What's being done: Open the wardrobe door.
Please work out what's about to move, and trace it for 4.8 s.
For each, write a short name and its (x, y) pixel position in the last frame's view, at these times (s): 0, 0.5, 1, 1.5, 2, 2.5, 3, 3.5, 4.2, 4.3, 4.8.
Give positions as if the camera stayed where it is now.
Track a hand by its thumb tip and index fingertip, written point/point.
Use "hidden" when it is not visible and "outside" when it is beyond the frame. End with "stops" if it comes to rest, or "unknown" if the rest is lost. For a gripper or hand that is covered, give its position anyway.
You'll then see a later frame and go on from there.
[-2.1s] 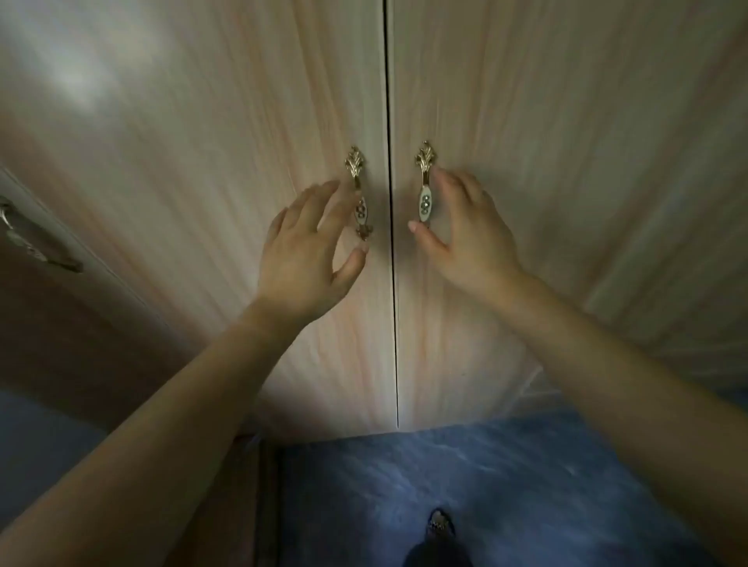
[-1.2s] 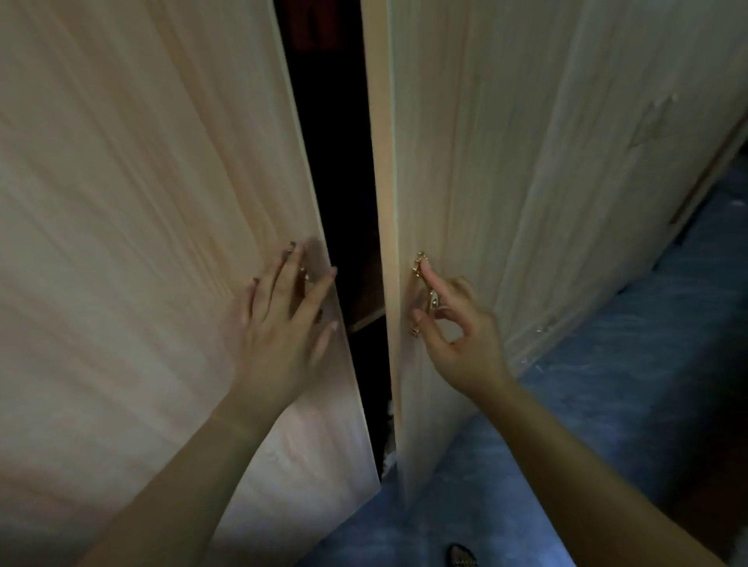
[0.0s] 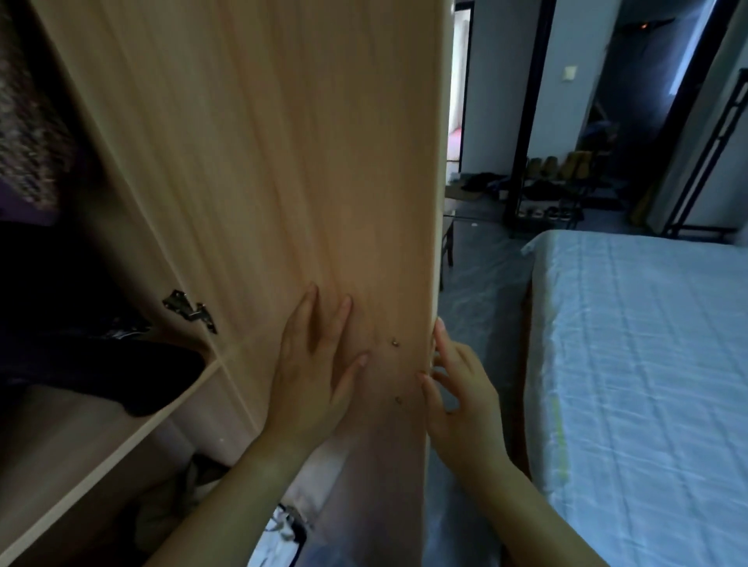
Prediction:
wooden wardrobe door (right-hinged): (316, 246) (327, 232) (263, 314) (263, 314) hidden hidden hidden hidden hidden hidden hidden
left hand: (366, 354)/(345, 293) (377, 337)/(360, 282) outside/(17, 516) outside outside unknown
right hand: (425, 370)/(441, 315) (430, 350)/(448, 294) outside/(140, 469) outside outside unknown

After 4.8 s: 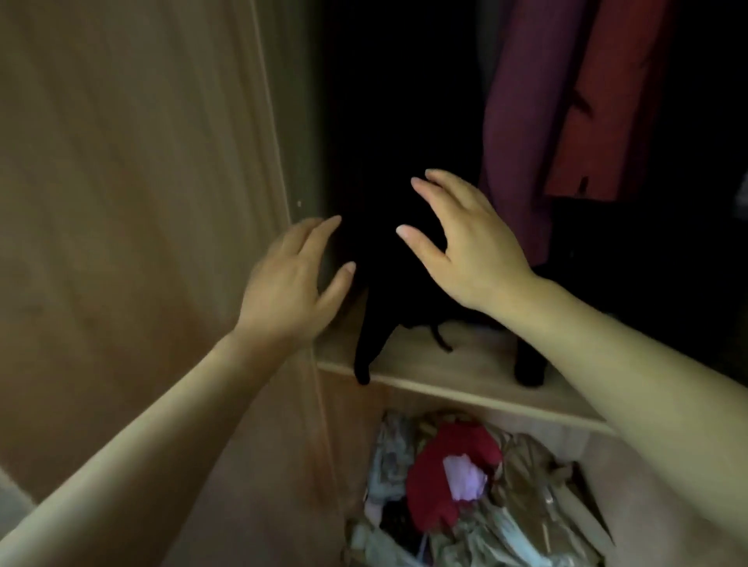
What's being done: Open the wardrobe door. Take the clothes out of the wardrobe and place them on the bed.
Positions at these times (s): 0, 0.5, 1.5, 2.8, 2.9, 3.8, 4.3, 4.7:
black trousers on an orange hanger: (403, 152) (403, 152) (477, 6) outside outside (500, 29) (484, 189) (477, 248)
left hand: (350, 262)/(336, 216) (359, 10)/outside outside outside outside outside (427, 79)/(431, 73) (413, 152)/(409, 148)
right hand: (404, 223)/(419, 173) outside outside outside outside outside (539, 60)/(539, 42) (529, 171)/(546, 113)

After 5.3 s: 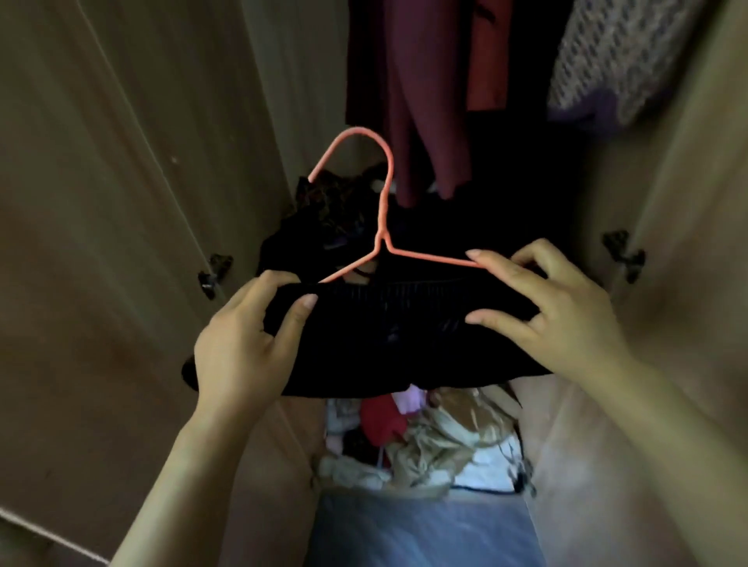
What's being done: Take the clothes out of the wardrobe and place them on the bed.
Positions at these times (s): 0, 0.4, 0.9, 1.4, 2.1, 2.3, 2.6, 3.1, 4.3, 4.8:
black trousers on an orange hanger: (386, 339) outside hidden hidden hidden hidden hidden hidden hidden hidden
left hand: (307, 293)/(299, 282) (343, 544)/(342, 507) unknown
right hand: (468, 308)/(473, 242) outside/(592, 556) unknown

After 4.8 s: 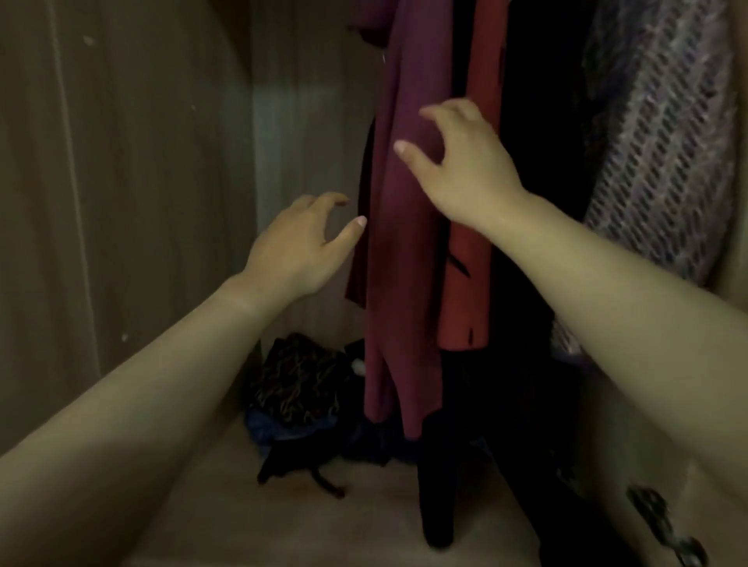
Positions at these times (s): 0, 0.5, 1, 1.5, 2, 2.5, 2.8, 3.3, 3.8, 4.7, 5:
magenta coat on a teal hanger: (407, 222) (407, 222) (374, 106) (413, 83) (396, 68) (397, 100) (389, 157) (386, 264) (458, 403) hidden hidden
left hand: (367, 218)/(347, 197) (366, 115)/(361, 102) outside (417, 18)/outside outside (390, 25)/(406, 35) (392, 81)/(397, 68) (411, 191)/(414, 189) (525, 267)/(541, 248) unknown
right hand: (398, 140)/(423, 105) (410, 75)/(427, 20) outside outside outside outside (460, 69)/(455, 57) (425, 201)/(436, 174) (569, 296)/(578, 266) unknown

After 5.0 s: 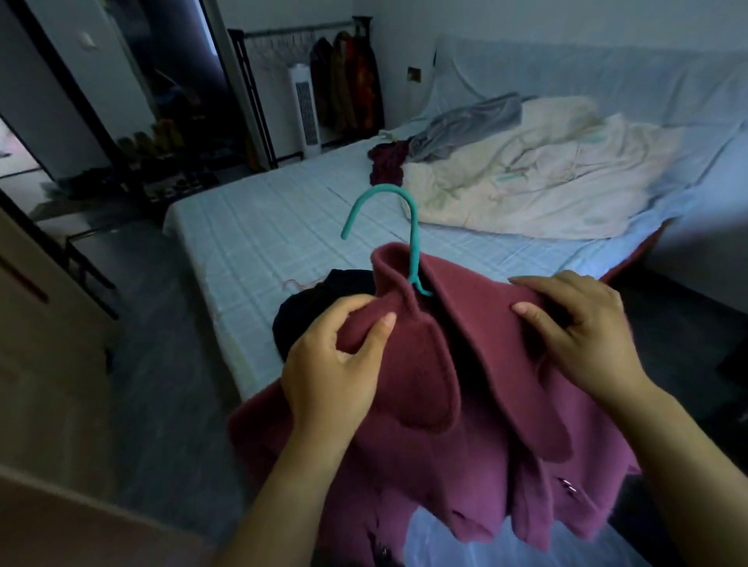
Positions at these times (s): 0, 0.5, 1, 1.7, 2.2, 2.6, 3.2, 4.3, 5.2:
magenta coat on a teal hanger: (438, 427) (382, 186) (380, 236) (262, 518) stops
left hand: (391, 315)/(376, 295) (346, 198)/(340, 193) (325, 234)/(308, 234) (301, 373)/(274, 398) unknown
right hand: (518, 299)/(512, 277) (420, 183)/(419, 177) (357, 219)/(355, 215) (311, 354)/(303, 355) outside unknown

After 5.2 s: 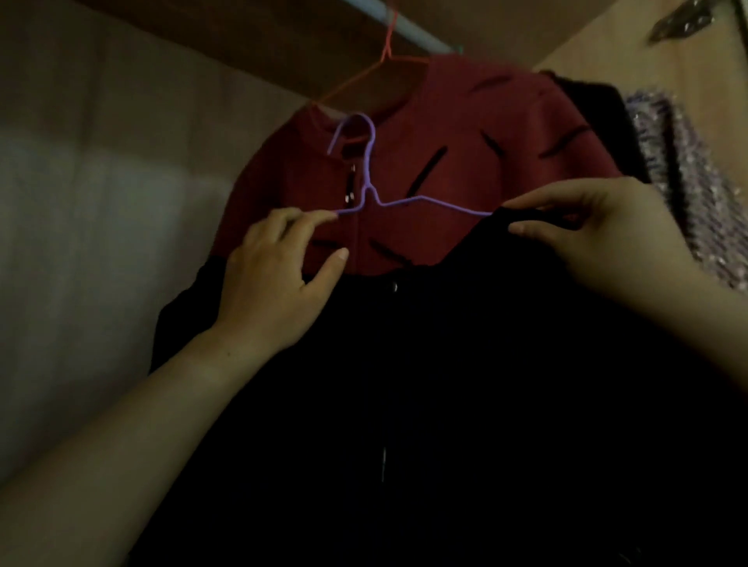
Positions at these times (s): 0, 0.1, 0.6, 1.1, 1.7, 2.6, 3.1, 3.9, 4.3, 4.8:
black drawstring trousers on a purple hanger: (409, 421) (414, 490) outside hidden hidden hidden hidden hidden hidden hidden
left hand: (345, 250)/(336, 212) (352, 305)/(347, 263) outside unknown
right hand: (505, 227)/(501, 207) (534, 279)/(527, 256) outside unknown

